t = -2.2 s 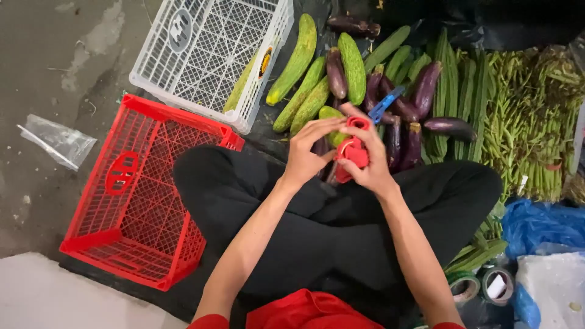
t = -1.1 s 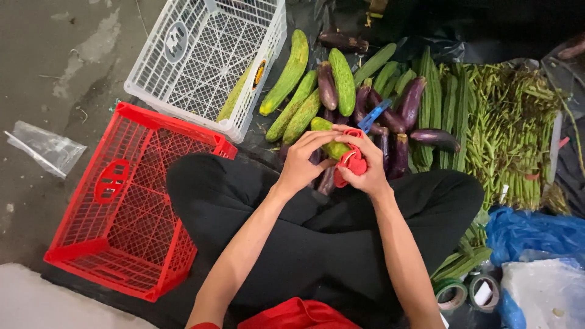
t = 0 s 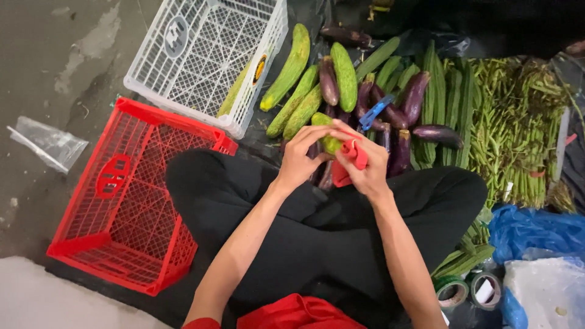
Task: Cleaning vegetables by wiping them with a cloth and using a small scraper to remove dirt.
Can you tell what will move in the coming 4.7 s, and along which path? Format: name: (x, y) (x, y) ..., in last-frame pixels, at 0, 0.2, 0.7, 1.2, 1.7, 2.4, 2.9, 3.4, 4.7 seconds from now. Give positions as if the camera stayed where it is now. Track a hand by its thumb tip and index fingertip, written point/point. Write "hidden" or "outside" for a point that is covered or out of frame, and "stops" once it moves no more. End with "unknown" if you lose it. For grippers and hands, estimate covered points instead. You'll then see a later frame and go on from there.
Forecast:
red cloth: (350, 159) (353, 157) (352, 154) (345, 157) (350, 159) (325, 163) (431, 142) (366, 129) (347, 137)
yellow-green cucumber: (327, 133) (327, 133) (327, 133) (327, 133) (327, 133) (319, 130) (375, 152) (335, 150) (327, 145)
left hand: (333, 150)/(335, 129) (336, 151)/(337, 128) (337, 149)/(339, 131) (332, 149)/(340, 130) (340, 150)/(343, 124) (322, 154)/(319, 116) (357, 177)/(350, 144) (324, 141)/(334, 137) (320, 138)/(329, 136)
right hand: (335, 151)/(332, 135) (337, 143)/(335, 130) (329, 168)/(348, 146) (333, 161)/(334, 139) (336, 168)/(339, 149) (313, 167)/(315, 143) (429, 150)/(410, 124) (362, 144)/(360, 134) (333, 144)/(347, 111)

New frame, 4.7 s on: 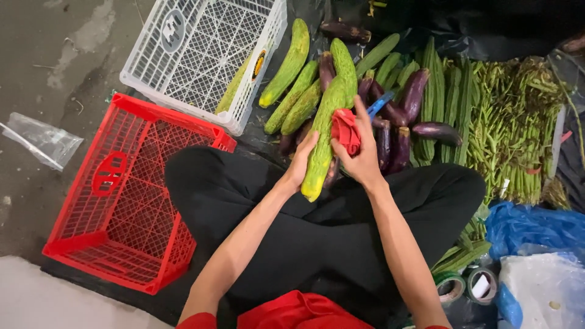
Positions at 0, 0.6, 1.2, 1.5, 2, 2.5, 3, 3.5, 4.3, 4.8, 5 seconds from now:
red cloth: (346, 131) (367, 126) (382, 121) (325, 148) (376, 119) (323, 154) (326, 152) (396, 116) (342, 134) (357, 129) (337, 148)
yellow-green cucumber: (325, 139) (334, 144) (336, 151) (320, 135) (336, 154) (323, 147) (319, 144) (337, 160) (315, 159) (315, 164) (311, 160)
left hand: (319, 132)/(328, 131) (327, 139)/(336, 129) (332, 146)/(340, 137) (313, 130)/(321, 124) (330, 147)/(337, 137) (316, 137)/(326, 145) (308, 136)/(321, 142) (327, 143)/(335, 180) (316, 132)/(323, 143) (312, 134)/(329, 156) (309, 126)/(328, 147)
right hand: (331, 138)/(345, 105) (347, 130)/(386, 107) (369, 118)/(376, 102) (316, 154)/(312, 135) (376, 118)/(377, 100) (318, 148)/(310, 137) (324, 150)/(309, 143) (397, 108)/(389, 102) (347, 132)/(334, 120) (358, 132)/(350, 110) (332, 157)/(321, 140)

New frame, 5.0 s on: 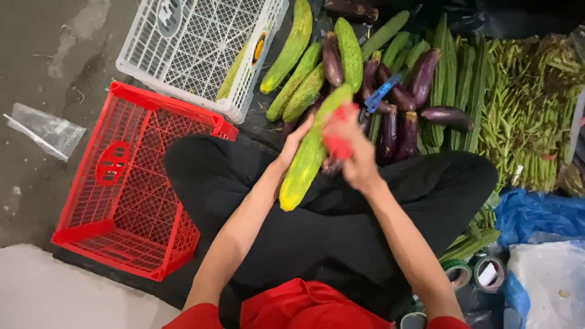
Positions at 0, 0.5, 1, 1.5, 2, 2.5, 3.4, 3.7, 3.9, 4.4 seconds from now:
red cloth: (340, 135) (373, 106) (307, 153) (373, 100) (339, 127) (373, 101) (369, 107) (378, 107) (373, 106) (378, 110)
yellow-green cucumber: (314, 148) (324, 152) (301, 130) (330, 158) (317, 138) (327, 155) (325, 152) (327, 153) (322, 151) (316, 152)
left hand: (312, 112)/(331, 134) (324, 121)/(336, 145) (287, 107)/(313, 107) (330, 129)/(339, 135) (307, 104)/(329, 125) (328, 120)/(341, 150) (322, 117)/(343, 123) (319, 114)/(345, 137) (319, 115)/(343, 142) (316, 119)/(339, 137)
right hand: (335, 146)/(324, 127) (372, 111)/(365, 89) (314, 177)/(291, 162) (384, 99)/(369, 88) (340, 123)/(331, 109) (378, 95)/(363, 95) (380, 98)/(368, 102) (405, 87)/(370, 88) (405, 89)/(361, 84) (355, 108)/(364, 100)

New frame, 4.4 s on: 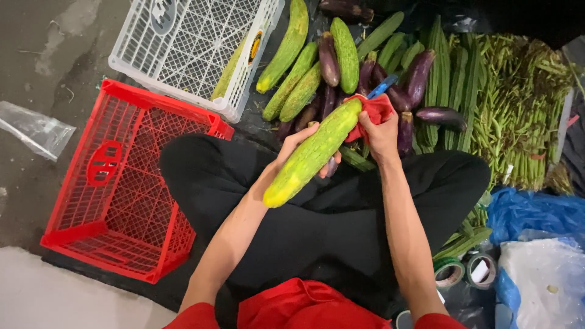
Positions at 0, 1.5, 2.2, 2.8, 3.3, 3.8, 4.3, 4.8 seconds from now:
red cloth: (375, 111) (336, 121) (340, 110) (361, 103) (359, 112) (348, 122) (376, 113) (376, 111)
yellow-green cucumber: (314, 153) (309, 149) (310, 147) (327, 148) (315, 135) (322, 146) (323, 158) (325, 159)
left hand: (314, 120)/(337, 138) (311, 117)/(326, 127) (308, 112)/(318, 124) (322, 114)/(345, 139) (307, 109)/(330, 127) (326, 120)/(326, 121) (326, 126)/(342, 157) (327, 131)/(346, 150)
right hand: (353, 109)/(361, 102) (336, 133)/(337, 99) (336, 113)/(339, 93) (374, 106)/(354, 107) (400, 95)/(371, 93) (343, 121)/(351, 96) (381, 108)/(372, 98) (364, 111)/(362, 99)

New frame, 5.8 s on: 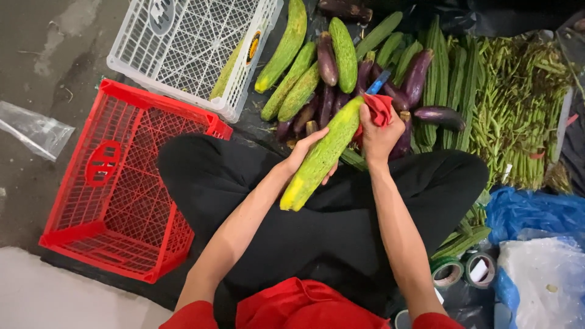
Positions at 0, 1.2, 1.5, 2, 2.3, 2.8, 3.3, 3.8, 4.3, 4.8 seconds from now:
red cloth: (377, 111) (373, 119) (375, 123) (341, 123) (338, 124) (364, 106) (354, 107) (354, 102) (343, 115) (343, 118)
yellow-green cucumber: (323, 154) (319, 157) (321, 159) (314, 141) (315, 141) (327, 149) (318, 140) stops
left hand: (323, 126)/(345, 141) (330, 124)/(345, 148) (330, 128)/(347, 150) (308, 109)/(330, 129) (307, 108)/(329, 132) (323, 121)/(340, 143) (309, 111)/(331, 132) (310, 110)/(332, 131) (313, 112)/(324, 122) (329, 123)/(322, 115)
right hand: (358, 104)/(369, 100) (370, 100)/(361, 93) (377, 99)/(369, 90) (338, 126)/(344, 91) (336, 117)/(345, 101) (346, 114)/(366, 92) (353, 106)/(364, 102) (352, 104)/(365, 98) (353, 109)/(352, 100) (352, 108)/(349, 98)

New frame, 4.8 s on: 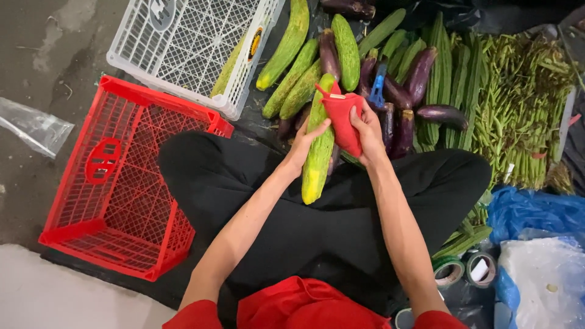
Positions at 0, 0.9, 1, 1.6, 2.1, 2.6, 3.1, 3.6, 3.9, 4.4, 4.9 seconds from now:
red cloth: (344, 117) (332, 107) (332, 107) (329, 118) (308, 106) (351, 99) (333, 125) (336, 125) (353, 114) (385, 99) (305, 166)
yellow-green cucumber: (318, 141) (312, 138) (313, 138) (307, 135) (295, 130) (292, 123) (305, 132) (312, 137) (317, 140) (330, 158) (301, 132)
left hand: (329, 121)/(323, 114) (311, 111)/(317, 114) (312, 110)/(317, 111) (313, 113)/(306, 108) (288, 97)/(297, 102) (290, 101)/(290, 102) (302, 102)/(319, 112) (304, 107)/(325, 120) (311, 109)/(331, 126) (334, 130)/(345, 140) (287, 101)/(307, 107)
right hand: (353, 107)/(349, 97) (332, 116)/(338, 100) (338, 113)/(338, 102) (318, 145)/(347, 92) (332, 130)/(330, 98) (354, 112)/(368, 99) (334, 131)/(325, 121) (342, 116)/(335, 108) (349, 114)/(355, 95) (376, 99)/(399, 78) (299, 173)/(292, 162)

